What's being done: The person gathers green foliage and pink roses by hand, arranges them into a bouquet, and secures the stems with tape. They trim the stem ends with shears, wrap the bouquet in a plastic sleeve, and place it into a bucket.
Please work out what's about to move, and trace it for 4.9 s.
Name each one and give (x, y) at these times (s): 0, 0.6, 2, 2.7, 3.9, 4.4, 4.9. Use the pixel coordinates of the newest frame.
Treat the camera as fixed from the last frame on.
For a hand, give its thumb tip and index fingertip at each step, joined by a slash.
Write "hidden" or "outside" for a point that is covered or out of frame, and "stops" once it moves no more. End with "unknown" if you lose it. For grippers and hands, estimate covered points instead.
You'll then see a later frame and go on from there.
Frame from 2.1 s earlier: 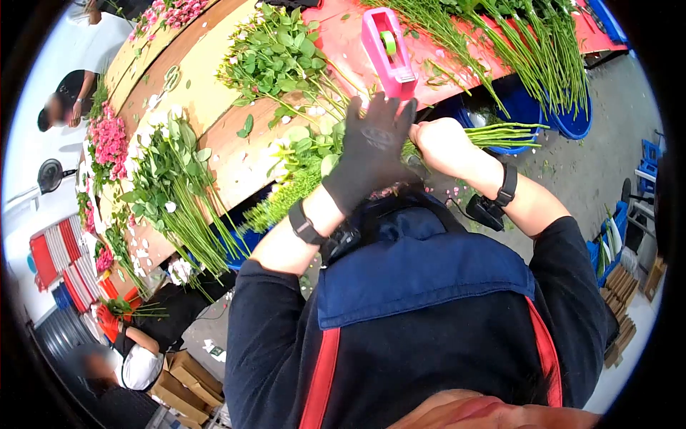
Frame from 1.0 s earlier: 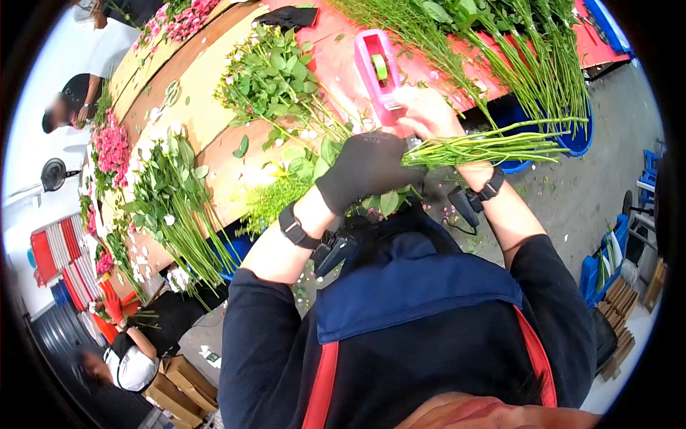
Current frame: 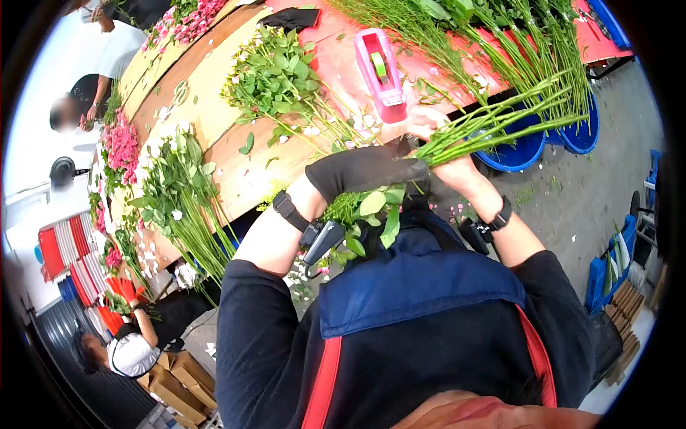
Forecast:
bouquet of roses and green foliage: (397, 182) (359, 121) (470, 35) stops
bouquet of feathery greens with pink and white roses: (423, 38) (423, 38) (426, 56) (470, 70) (364, 48) (374, 21) (476, 15)
left hand: (410, 178)/(428, 153) (441, 129)/(434, 103) (447, 112)/(443, 112) (461, 94)/(459, 76) (383, 62)/(384, 56) (402, 48)/(402, 40) (405, 40)/(363, 28)
right hand: (420, 151)/(417, 138) (488, 142)/(494, 119) (474, 90)/(468, 93) (503, 141)/(502, 126) (494, 75)/(488, 73) (477, 82)/(470, 80) (506, 80)/(504, 83)

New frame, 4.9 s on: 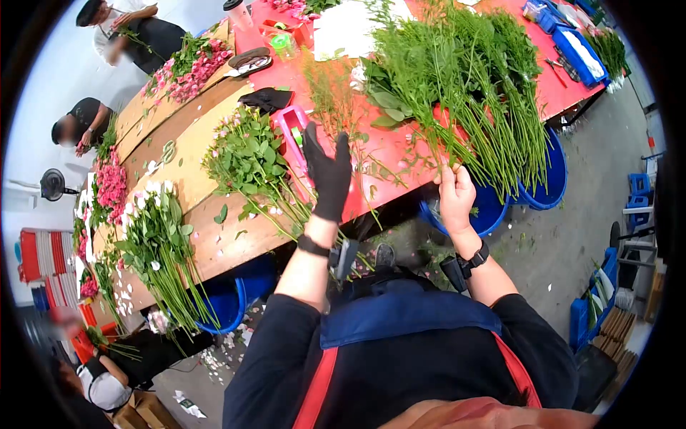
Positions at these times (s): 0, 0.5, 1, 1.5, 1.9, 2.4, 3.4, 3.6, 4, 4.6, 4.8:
bouquet of feathery greens with pink and white roses: (418, 107) (325, 151) (252, 202) (195, 230) (203, 238) (205, 250) (202, 256) (199, 253) (205, 247) (208, 236) (210, 237)
pink spray rose stems: hidden hidden hidden hidden hidden hidden (251, 200) (249, 196) (251, 189) (226, 220) (232, 189)
left hand: (351, 139)/(317, 127) (341, 182)/(346, 169) (274, 217)/(279, 212) (214, 230)/(215, 226) (220, 248)/(226, 238) (222, 265)/(227, 259) (212, 248)/(219, 243) (210, 244)/(216, 240) (214, 240)/(221, 235) (226, 242)/(223, 225) (222, 239)/(224, 223)
right hand: (444, 168)/(442, 171) (388, 196)/(388, 193) (355, 222)/(348, 223) (389, 222)/(377, 222) (296, 220)/(315, 198) (244, 287)/(248, 287) (274, 234)/(287, 223) (277, 229)/(285, 217) (280, 221)/(287, 212) (262, 241)/(265, 239) (272, 228)/(272, 222)

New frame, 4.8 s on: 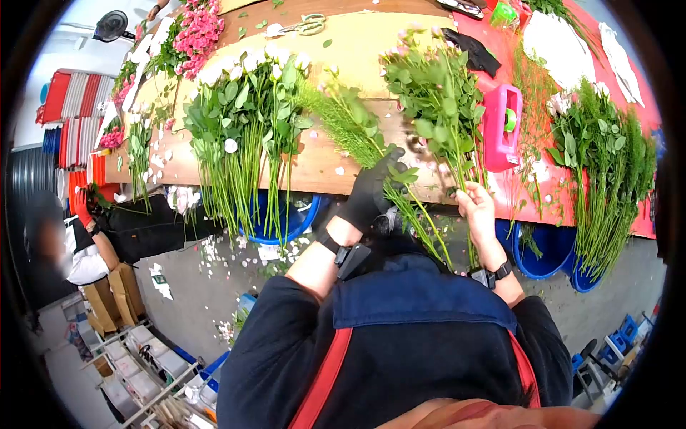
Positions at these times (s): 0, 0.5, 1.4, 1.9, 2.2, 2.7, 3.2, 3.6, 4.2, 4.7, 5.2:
bouquet of feathery greens with pink and white roses: (375, 161) (390, 185) (235, 201) (198, 224) (186, 234) (188, 221) (218, 204) (213, 203) (208, 215) (208, 222) (233, 223)
pink spray rose stems: (445, 129) (381, 171) (226, 186) (186, 210) (176, 223) (178, 211) (202, 189) (192, 195) (186, 204) (182, 210) (206, 209)
white rose stems: hidden hidden hidden (233, 153) (233, 153) (249, 146) (207, 183) (189, 198) (193, 205) (184, 213) (204, 218)
white rose stems: hidden hidden hidden hidden hidden hidden hidden hidden (248, 138) (271, 128) (240, 168)
left hand: (397, 174)/(404, 155) (397, 200)/(404, 185) (251, 232)/(254, 217) (213, 244)/(216, 230) (188, 226)/(191, 232) (195, 215)/(198, 222) (223, 210)/(239, 207) (226, 229)/(231, 214) (214, 222)/(220, 214) (216, 240)/(226, 227) (239, 245)/(249, 232)
right hand: (457, 195)/(459, 188) (439, 230)/(438, 225) (261, 241)/(266, 236) (223, 245)/(227, 238) (234, 218)/(250, 212) (280, 164)/(284, 164) (263, 231)/(261, 231) (236, 237)/(236, 235) (251, 202)/(260, 202) (293, 147)/(297, 149) (285, 216)/(291, 211)

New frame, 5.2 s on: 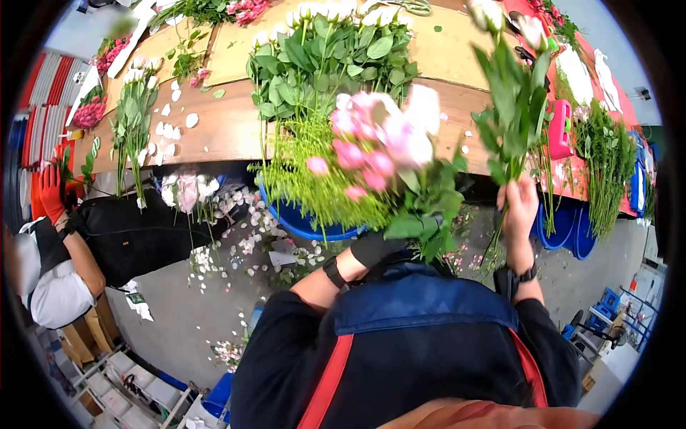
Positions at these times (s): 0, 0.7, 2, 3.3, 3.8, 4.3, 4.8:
bouquet of feathery greens with pink and white roses: (402, 198) (467, 189) (515, 175) (520, 145) (540, 201) (542, 170) (598, 172)
pink spray rose stems: (375, 177) (485, 167) hidden hidden hidden hidden hidden
white rose stems: (429, 182) (525, 188) hidden hidden hidden hidden hidden
white rose stems: (514, 123) (543, 194) hidden hidden hidden hidden hidden
left hand: (428, 226)/(434, 209) (507, 234)/(516, 218) (573, 191)/(572, 181) (579, 165)/(578, 155) (602, 202)/(582, 202) (599, 202)/(601, 187) (618, 199)/(619, 192)
right hand: (508, 182)/(508, 177) (522, 241)/(523, 239) (584, 165)/(578, 160) (591, 168)/(586, 172) (592, 190)/(592, 178) (608, 209)/(605, 210) (618, 203)/(621, 201)

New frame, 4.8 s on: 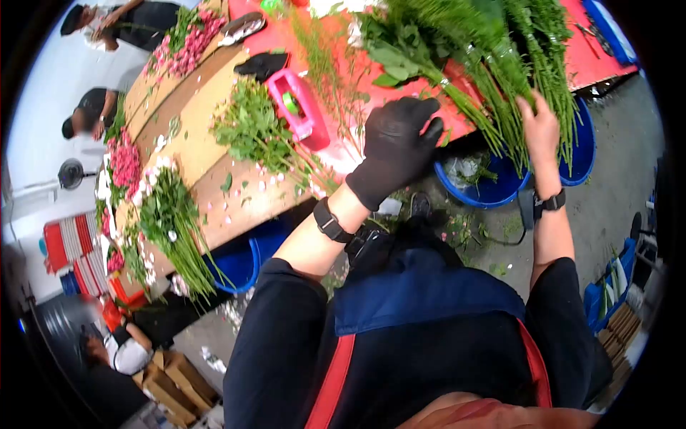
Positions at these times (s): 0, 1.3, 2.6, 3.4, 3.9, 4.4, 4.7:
small bunch of feathery green foliage: (327, 75) (426, 122) (547, 261) (620, 233) (607, 229) (609, 239) (608, 237)
foliage bundles in white sleeves: hidden hidden (613, 284) (613, 284) (613, 284) (610, 274) (613, 256)
left hand: (439, 126)/(434, 106) (466, 182)/(476, 175) (529, 270)/(530, 264) (624, 243)/(623, 243) (618, 253)/(617, 250) (619, 266)/(617, 259) (618, 256)/(615, 254)
right hand: (521, 99)/(532, 88) (457, 238)/(459, 233) (535, 330)/(532, 328) (601, 311)/(597, 310) (610, 279)/(606, 278) (612, 265)/(607, 259) (618, 255)/(617, 253)

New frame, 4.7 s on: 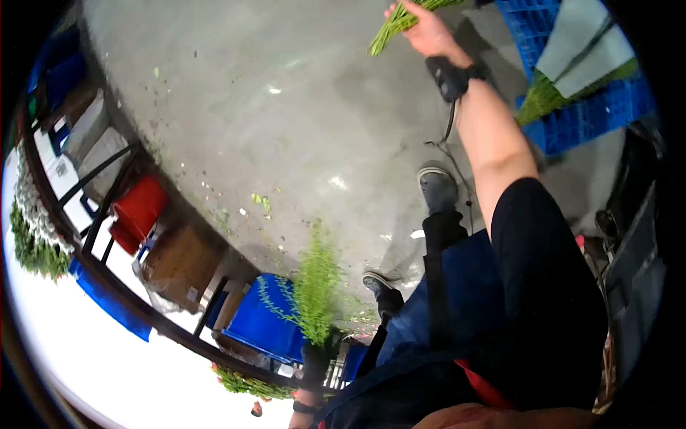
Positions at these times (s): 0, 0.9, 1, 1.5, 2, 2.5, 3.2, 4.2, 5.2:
small bunch of feathery green foliage: (314, 290) (308, 179) (468, 134) (643, 242) outside outside outside outside outside
foliage bundles in white sleeves: (423, 9) (601, 83) (637, 127) hidden hidden outside outside outside outside
left hand: (329, 342)/(330, 331) (415, 283)/(420, 257) (491, 275)/(499, 243) (548, 377)/(545, 348) outside outside outside outside outside
right hand: (409, 3)/(400, 4) (586, 165)/(574, 156) (592, 241)/(577, 219) (571, 357)/(579, 328) (531, 369)/(532, 363) outside unknown

